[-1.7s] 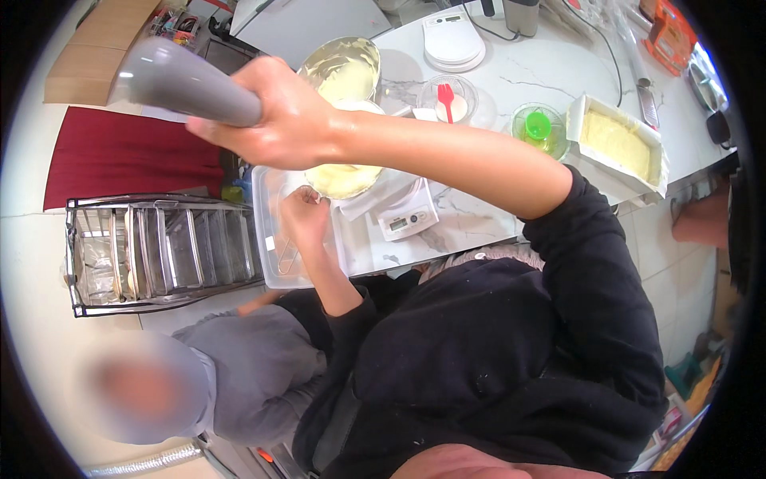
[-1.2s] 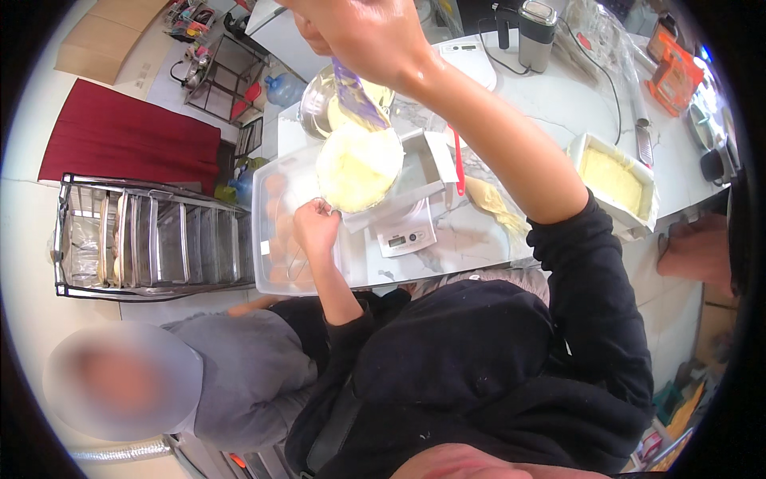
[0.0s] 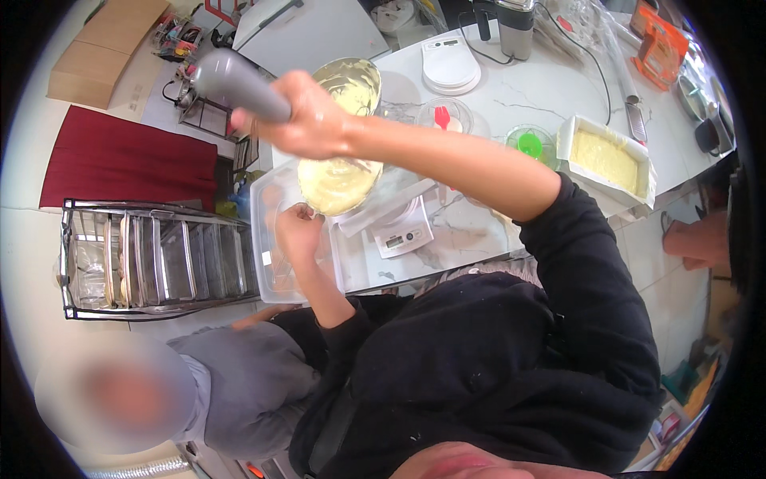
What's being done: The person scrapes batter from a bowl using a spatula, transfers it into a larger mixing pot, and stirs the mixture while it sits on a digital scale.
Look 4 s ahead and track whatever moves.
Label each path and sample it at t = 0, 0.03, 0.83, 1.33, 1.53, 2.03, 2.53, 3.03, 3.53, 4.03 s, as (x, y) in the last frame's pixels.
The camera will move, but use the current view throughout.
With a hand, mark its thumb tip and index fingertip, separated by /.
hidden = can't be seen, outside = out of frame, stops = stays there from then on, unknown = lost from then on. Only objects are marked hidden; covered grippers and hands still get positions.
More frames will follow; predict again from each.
purple spatula with gray handle: (257, 93) (260, 86) (258, 76) (201, 66) (210, 96) (245, 75) (251, 132) (257, 112) (220, 143) (248, 153)
metal sieve with batter: (339, 181) (338, 180) (339, 183) (345, 188) (353, 173) (347, 185) (346, 190) (350, 190) (352, 177) (350, 172)
right hand: (230, 129)/(262, 136) (234, 116)/(264, 127) (221, 112)/(265, 128) (189, 106)/(209, 114) (193, 112)/(212, 128) (215, 88)/(244, 112) (225, 148)/(266, 158) (228, 137)/(265, 150) (204, 177)/(242, 179) (227, 175)/(268, 177)

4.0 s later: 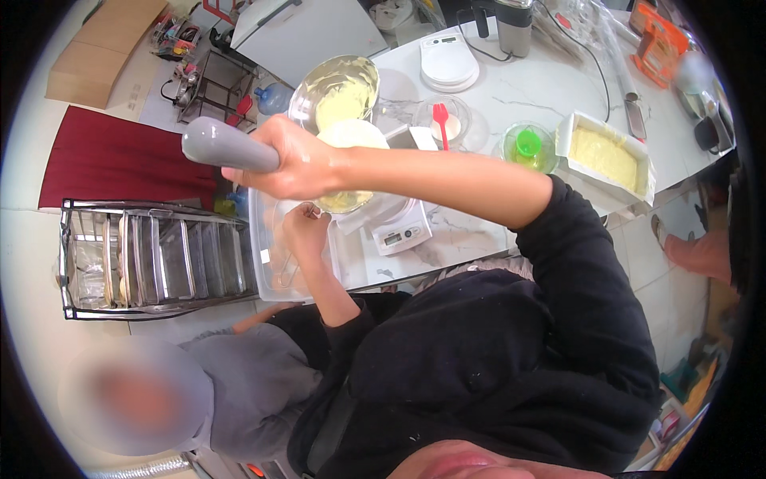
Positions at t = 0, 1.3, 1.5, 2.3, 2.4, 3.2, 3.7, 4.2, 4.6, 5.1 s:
purple spatula with gray handle: (245, 151) (272, 87) (243, 57) (227, 111) (250, 121) (266, 144) (265, 136) (297, 84) (286, 103) (258, 115)
metal sieve with batter: (348, 170) (345, 181) (343, 184) (332, 191) (332, 187) (334, 184) (338, 186) (349, 173) (341, 178) (341, 187)
right hand: (224, 172)/(265, 174) (247, 115)/(289, 129) (203, 100)/(258, 124) (211, 140)/(248, 144) (228, 145)/(265, 146) (245, 167)/(267, 166) (238, 154)/(261, 155) (254, 114)/(293, 121) (256, 128)/(289, 139) (223, 143)/(278, 145)

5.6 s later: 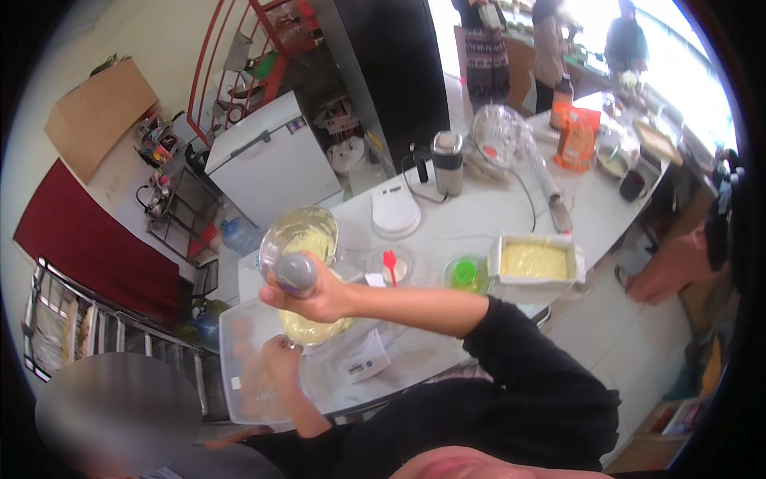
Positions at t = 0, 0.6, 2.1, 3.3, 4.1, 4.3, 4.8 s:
purple spatula with gray handle: (297, 275) (316, 282) (343, 201) (366, 213) (318, 229) (311, 264) (281, 269)
metal sieve with batter: (312, 326) (312, 323) (322, 311) (318, 310) (323, 311) (323, 317) (319, 318)
right hand: (262, 294)/(294, 296) (276, 299)/(308, 303) (304, 198)/(329, 235) (335, 198)/(347, 235) (282, 237)/(300, 260) (277, 289)/(292, 297) (244, 283)/(275, 297)

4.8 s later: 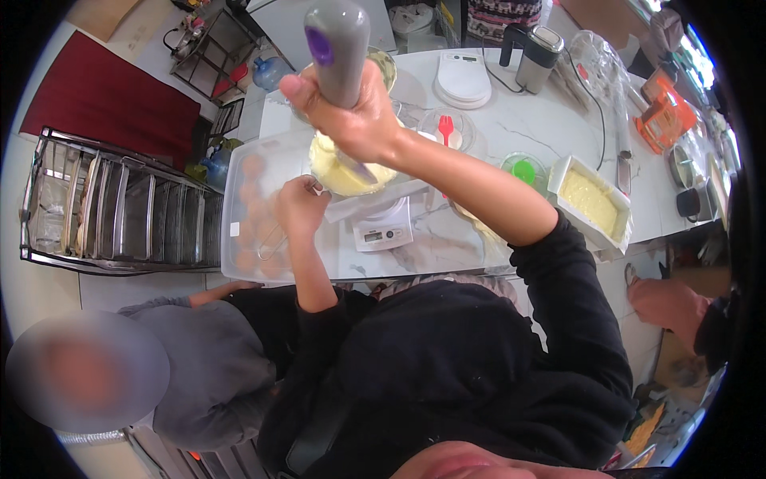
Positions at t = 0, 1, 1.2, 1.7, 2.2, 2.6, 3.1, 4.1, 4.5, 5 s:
purple spatula with gray handle: (341, 74) (293, 69) (308, 45) (305, 51) (336, 51) (333, 88) (406, 51) (356, 47) (321, 57) (316, 12)
right hand: (278, 83)/(319, 115) (252, 89)/(286, 116) (250, 70)/(288, 95) (257, 50)/(293, 95) (302, 34)/(320, 78) (286, 107)/(301, 120) (348, 43)/(366, 75) (322, 57)/(351, 90) (296, 82)/(313, 97) (283, 40)/(303, 69)

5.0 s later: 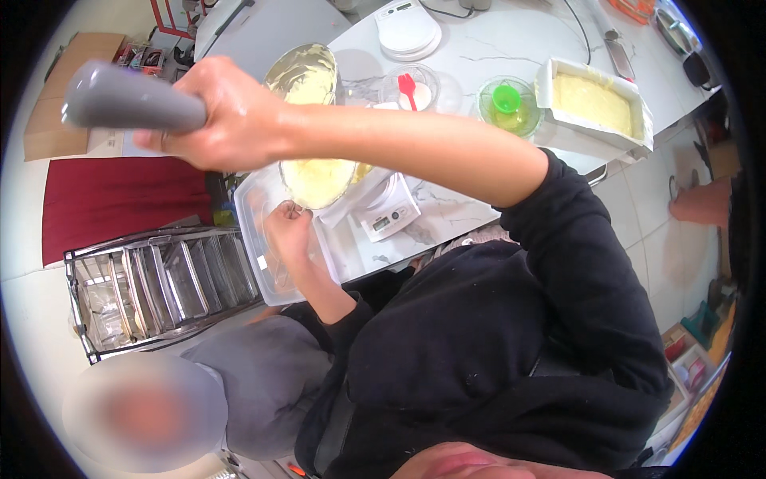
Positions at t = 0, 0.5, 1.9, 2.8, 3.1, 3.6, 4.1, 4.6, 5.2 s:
purple spatula with gray handle: (158, 104) (166, 136) (151, 217) (177, 194) (112, 91) (128, 122) (165, 178) (150, 235) (178, 195)
metal sieve with batter: (318, 176) (313, 185) (322, 138) (315, 140) (313, 167) (310, 170) (309, 186) (323, 141) (317, 138)
left hand: (308, 211)/(303, 210) (303, 215)/(296, 215) (309, 206)/(300, 203) (306, 209)/(298, 210) (305, 211)/(297, 214) (304, 210)/(296, 211) (304, 206)/(297, 204) (309, 205)/(299, 196) (303, 201)/(293, 190)
right hand: (146, 149)/(185, 147) (158, 179)/(201, 176) (178, 228)/(204, 218) (180, 223)/(210, 213) (114, 147)/(167, 141) (131, 182)/(189, 158) (174, 210)/(213, 195) (173, 251)/(191, 234) (184, 218)/(207, 207)

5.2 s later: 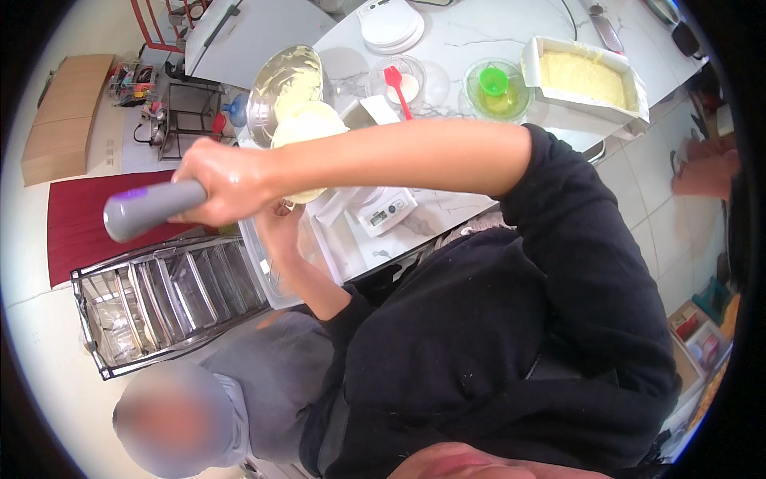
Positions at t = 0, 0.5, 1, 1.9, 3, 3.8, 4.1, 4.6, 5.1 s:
purple spatula with gray handle: (168, 202) (166, 167) (138, 170) (136, 194) (161, 92) (173, 125) (178, 145) (150, 213) (157, 209)
metal sieve with batter: (308, 138) (306, 178) (303, 180) (297, 158) (305, 160) (313, 172) (312, 170) (311, 140) (308, 138)
left hand: (298, 201)/(288, 191) (301, 202)/(290, 198) (296, 206)/(288, 205) (293, 203)/(285, 202) (297, 207)/(290, 206) (306, 203)/(299, 205) (305, 204)/(297, 208) (304, 204)/(294, 201) (297, 200)/(288, 200)
right hand: (174, 223)/(197, 212) (169, 199)/(198, 188) (153, 198)/(178, 187) (153, 213)/(177, 199) (151, 138)/(195, 126) (167, 179)/(204, 172) (172, 191)/(210, 174) (171, 213)/(192, 199) (172, 221)/(188, 208)

